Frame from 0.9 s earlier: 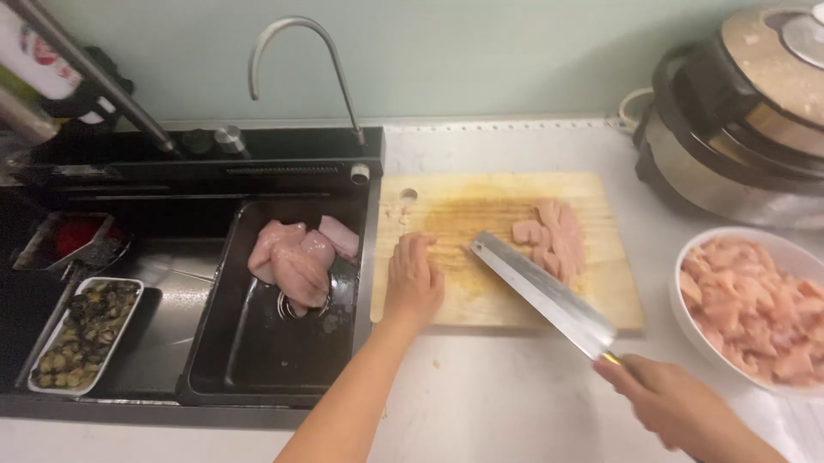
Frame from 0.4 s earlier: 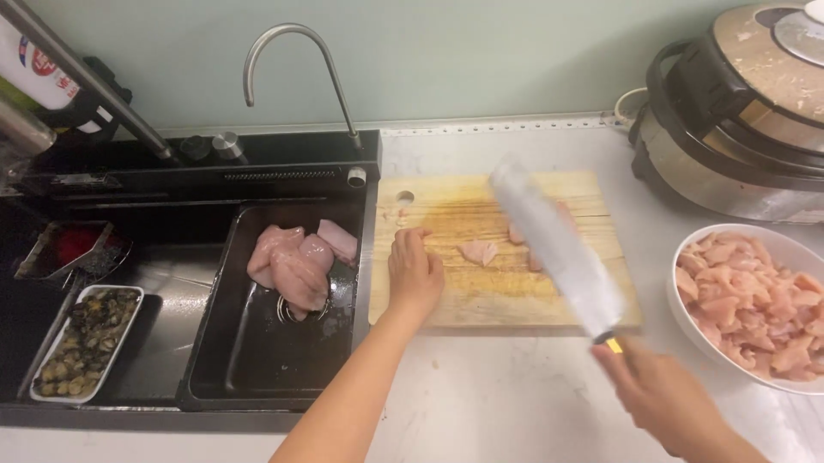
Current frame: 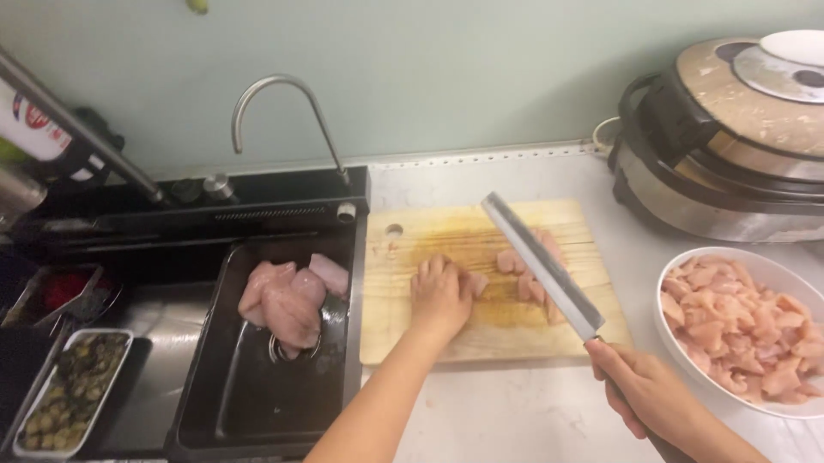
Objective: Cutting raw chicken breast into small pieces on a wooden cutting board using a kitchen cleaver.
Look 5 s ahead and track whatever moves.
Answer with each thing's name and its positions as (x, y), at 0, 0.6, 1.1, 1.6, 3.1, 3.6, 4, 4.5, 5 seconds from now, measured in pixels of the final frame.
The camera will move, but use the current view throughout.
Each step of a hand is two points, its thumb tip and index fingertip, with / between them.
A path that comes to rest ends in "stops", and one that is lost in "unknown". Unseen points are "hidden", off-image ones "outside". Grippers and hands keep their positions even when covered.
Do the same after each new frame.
steel kitchen cleaver: (551, 274) (559, 274) (594, 284) (579, 294) (528, 323) (562, 272) (568, 254) (589, 279) (534, 281)
small raw chicken piece: hidden hidden hidden hidden (457, 289) (485, 276) hidden hidden hidden
small raw chicken piece: hidden hidden hidden hidden hidden hidden hidden (526, 264) (456, 276)
left hand: (464, 283)/(460, 275) (768, 303)/(757, 280) (519, 277)/(513, 245) (496, 274)/(513, 238) (431, 294)/(427, 276) (488, 279)/(490, 253) (717, 279)/(716, 247) (518, 273)/(533, 234) (428, 289)/(424, 255)
right hand: (591, 342)/(601, 381) (606, 361)/(605, 394) (625, 350)/(622, 390) (614, 362)/(622, 398) (569, 378)/(584, 407) (600, 339)/(598, 379) (618, 345)/(612, 385) (619, 345)/(615, 385) (571, 374)/(585, 374)

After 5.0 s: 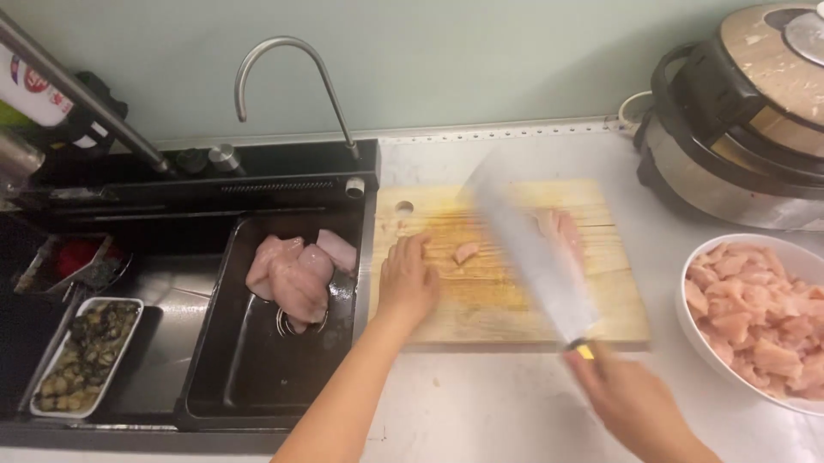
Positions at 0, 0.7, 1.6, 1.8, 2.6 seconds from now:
steel kitchen cleaver: (541, 264) (526, 299) (561, 254) (567, 258) (588, 269)
left hand: (431, 270)/(427, 235) (422, 272)/(423, 249) (460, 265)/(482, 235) (463, 246)/(476, 241) (494, 260)/(507, 236)
right hand: (575, 360)/(589, 359) (561, 362)/(583, 388) (596, 320)/(597, 360) (601, 324)/(598, 366) (614, 329)/(607, 371)

